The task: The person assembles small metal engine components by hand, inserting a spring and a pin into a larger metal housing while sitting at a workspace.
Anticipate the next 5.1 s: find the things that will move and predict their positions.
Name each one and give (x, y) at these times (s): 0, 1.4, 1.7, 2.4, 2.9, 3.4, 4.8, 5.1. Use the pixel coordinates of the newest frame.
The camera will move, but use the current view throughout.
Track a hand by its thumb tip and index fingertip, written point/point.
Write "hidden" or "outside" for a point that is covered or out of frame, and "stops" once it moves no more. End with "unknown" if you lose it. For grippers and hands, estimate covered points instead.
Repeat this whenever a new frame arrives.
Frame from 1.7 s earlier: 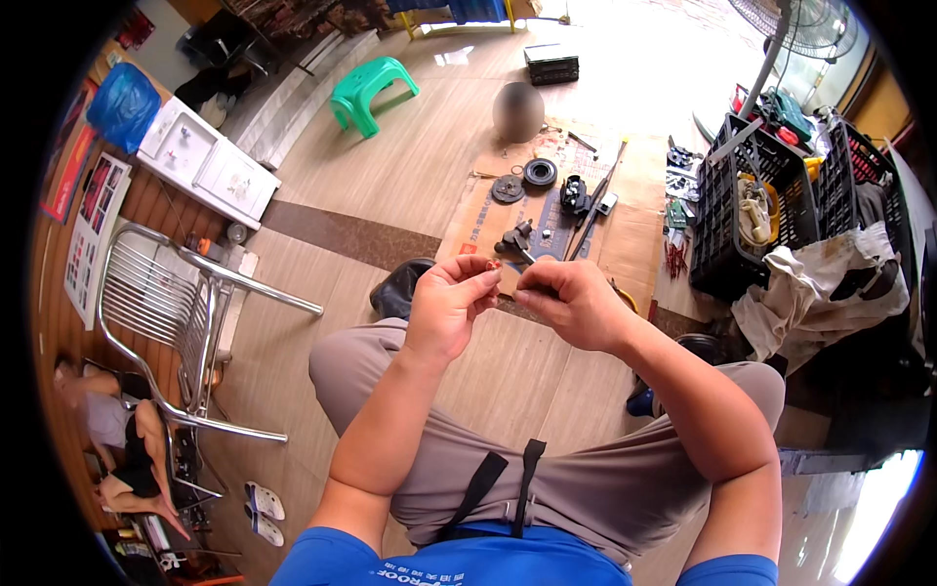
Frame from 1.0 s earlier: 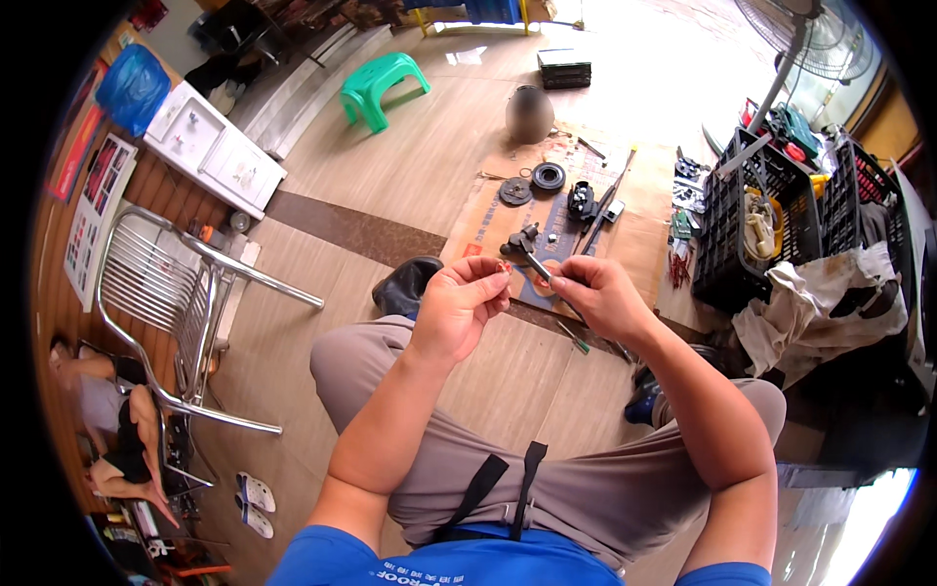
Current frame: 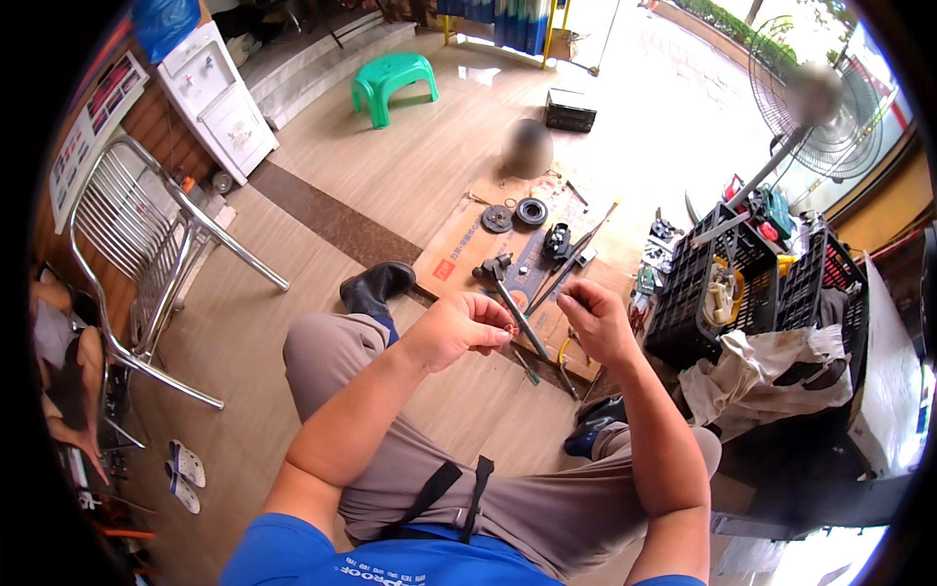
small copper wire coil: (512, 330) (537, 295) (545, 296) (532, 262) (547, 292) (523, 270) (540, 264) (539, 262)
left hand: (506, 334)/(510, 325) (534, 302)/(539, 294) (537, 299)/(540, 291) (528, 263)/(529, 257) (540, 293)/(544, 288) (518, 272)/(521, 267) (534, 267)/(537, 261) (533, 262)/(536, 256)
right hand: (559, 299)/(560, 303) (561, 318)/(563, 313) (562, 306)/(564, 303) (553, 296)/(553, 295) (566, 280)/(560, 289) (563, 289)/(563, 289) (548, 287)/(543, 289) (553, 289)/(550, 285)

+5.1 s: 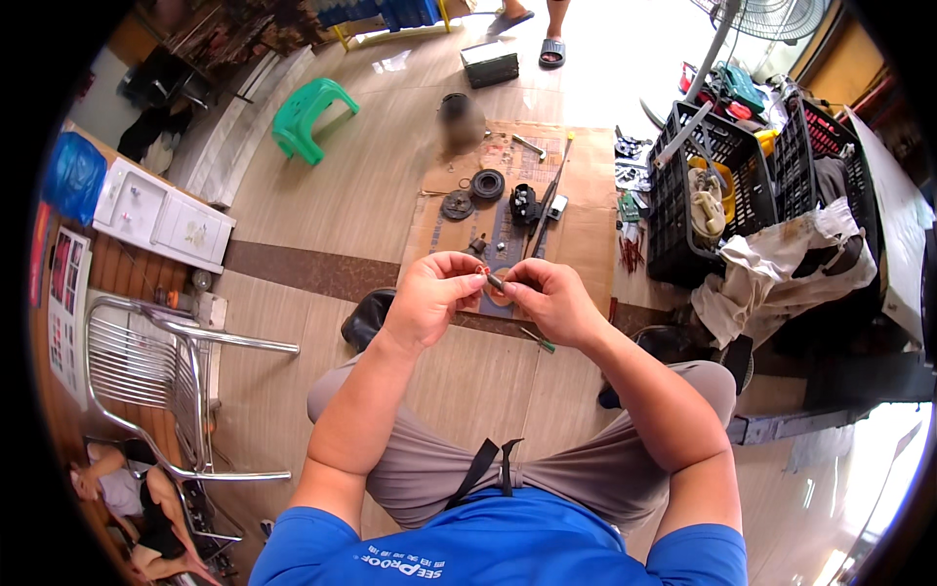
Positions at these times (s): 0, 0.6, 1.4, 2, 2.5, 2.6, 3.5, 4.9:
small copper wire coil: (485, 271) (491, 274) (482, 265) (501, 306) (486, 276) (488, 283) (501, 305) (476, 269)
left hand: (478, 275)/(480, 266) (490, 281)/(491, 273) (478, 274)/(481, 265) (493, 313)/(498, 301) (477, 280)/(480, 273) (484, 286)/(487, 279) (494, 309)/(499, 297) (470, 274)/(471, 265)
right hand: (511, 289)/(508, 284) (501, 291)/(494, 285) (506, 284)/(505, 291) (513, 275)/(510, 281) (516, 284)/(506, 276) (516, 282)/(501, 261) (509, 283)/(510, 283) (515, 275)/(505, 268)

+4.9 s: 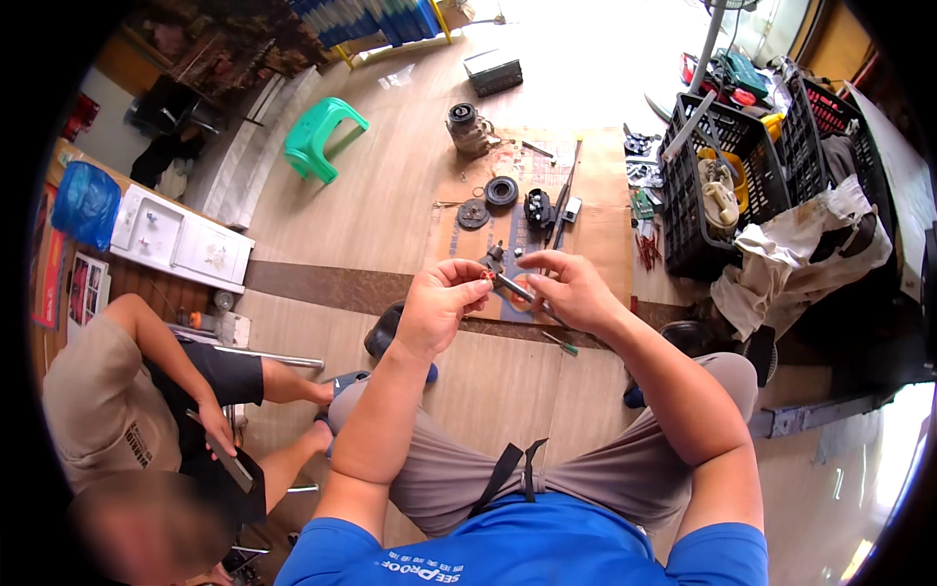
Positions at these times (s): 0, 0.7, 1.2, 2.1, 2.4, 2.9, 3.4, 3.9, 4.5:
small copper wire coil: (489, 275) (511, 301) (488, 272) (472, 271) (491, 291) (495, 299) (503, 317) (492, 292) (508, 318)
left hand: (483, 280)/(484, 272) (505, 303)/(507, 295) (486, 277)/(487, 270) (469, 278)/(471, 269) (485, 295)/(488, 287) (491, 303)/(493, 295) (500, 325)/(503, 313) (488, 301)/(491, 293) (502, 324)/(506, 314)
right hand: (527, 279)/(518, 273) (520, 286)/(521, 286) (516, 297)/(518, 299) (526, 313)/(526, 317) (522, 304)/(510, 281) (504, 304)/(507, 305) (509, 305)/(511, 304) (512, 304)/(514, 308) (525, 287)/(526, 289)

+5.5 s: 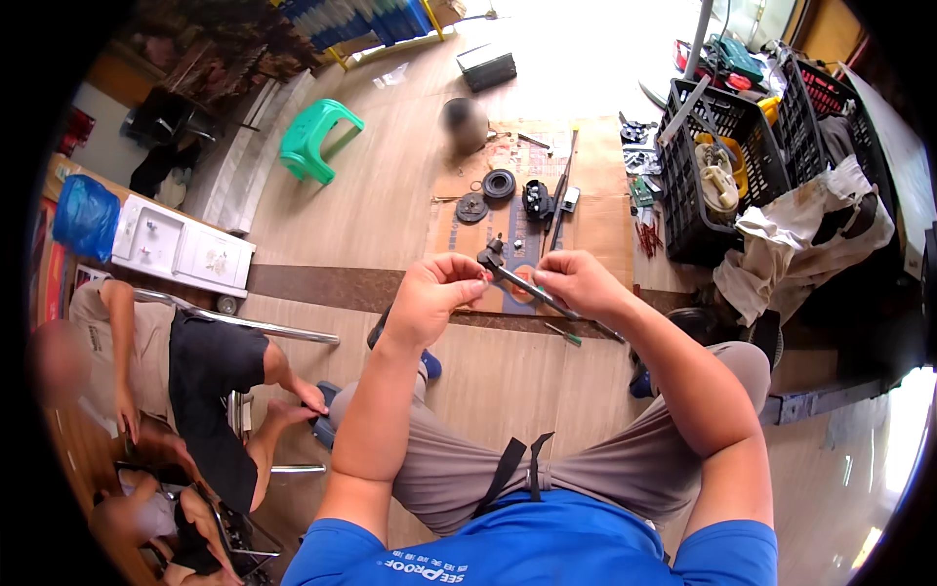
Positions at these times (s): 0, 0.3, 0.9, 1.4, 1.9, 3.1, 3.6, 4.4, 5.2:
small copper wire coil: (488, 277) (472, 265) (490, 274) (503, 298) (490, 279) (492, 276) (503, 299) (507, 305) (515, 318)
left hand: (485, 291)/(488, 283) (468, 270)/(470, 261) (487, 280)/(488, 272) (500, 304)/(502, 294) (486, 283)/(486, 276) (488, 282)/(489, 274) (499, 306)/(503, 297) (501, 309)/(505, 298) (509, 323)/(513, 312)
right hand: (534, 276)/(535, 288) (537, 289)/(529, 292) (505, 290)/(504, 289) (518, 281)/(519, 284) (513, 289)/(519, 285) (503, 292)/(497, 290) (518, 282)/(520, 285) (524, 268)/(523, 273) (527, 268)/(531, 266)

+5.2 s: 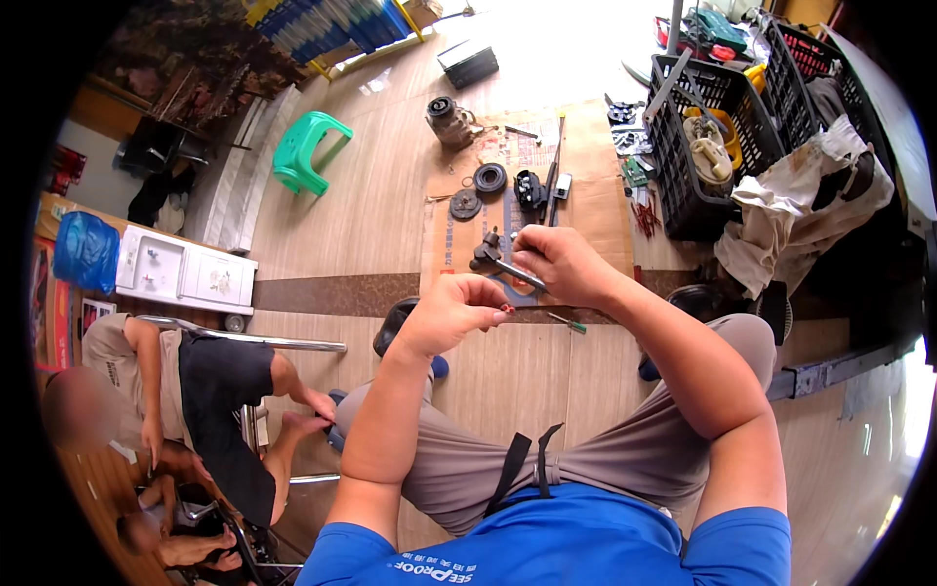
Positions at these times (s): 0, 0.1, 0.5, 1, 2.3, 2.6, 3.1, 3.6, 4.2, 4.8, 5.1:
small copper wire coil: (508, 309) (499, 297) (455, 257) (482, 269) (483, 267) (484, 268) (487, 277) (480, 269) (484, 270) (509, 306) (478, 267)
left hand: (502, 315)/(505, 304) (493, 304)/(497, 293) (451, 265)/(453, 256) (478, 278)/(481, 269) (481, 277)/(482, 267) (479, 268)/(478, 264) (486, 293)/(490, 282) (475, 274)/(475, 266) (481, 275)/(482, 267) (506, 311)/(509, 300) (476, 275)/(479, 266)
right hand: (515, 258)/(520, 256) (521, 254)/(526, 258) (537, 275)/(537, 287) (493, 278)/(483, 271) (509, 276)/(509, 277) (499, 290)/(507, 286) (520, 265)/(524, 276) (525, 257)/(514, 249) (500, 284)/(500, 289) (512, 276)/(516, 276) (508, 285)/(511, 291)

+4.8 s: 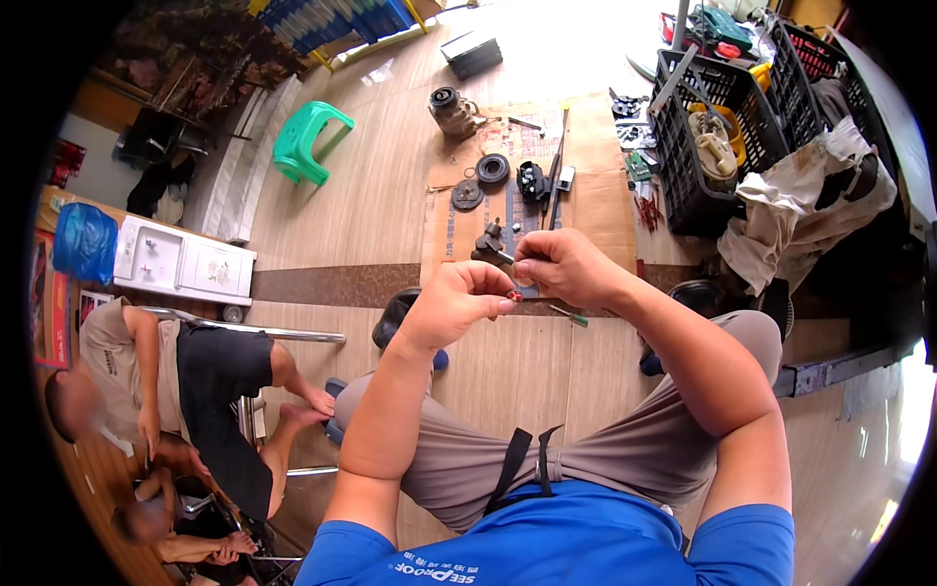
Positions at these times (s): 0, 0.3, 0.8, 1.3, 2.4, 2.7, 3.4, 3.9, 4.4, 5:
small copper wire coil: (514, 296) (484, 256) (514, 293) (465, 243) (493, 264) (503, 275) (513, 284) (469, 243) (485, 255) (493, 258)
left hand: (511, 301)/(514, 290) (481, 264)/(484, 255) (506, 296)/(509, 287) (463, 251)/(463, 240) (495, 268)/(494, 261) (502, 284)/(505, 276) (509, 292)/(512, 282) (468, 252)/(467, 242) (481, 262)/(481, 253) (489, 263)/(490, 253)
right hand: (518, 266)/(521, 266) (513, 274)/(516, 281) (517, 263)/(521, 258) (533, 269)/(534, 276) (501, 266)/(508, 263) (516, 247)/(515, 255) (516, 253)/(521, 250) (525, 262)/(521, 273) (520, 255)/(506, 233) (503, 271)/(506, 268)

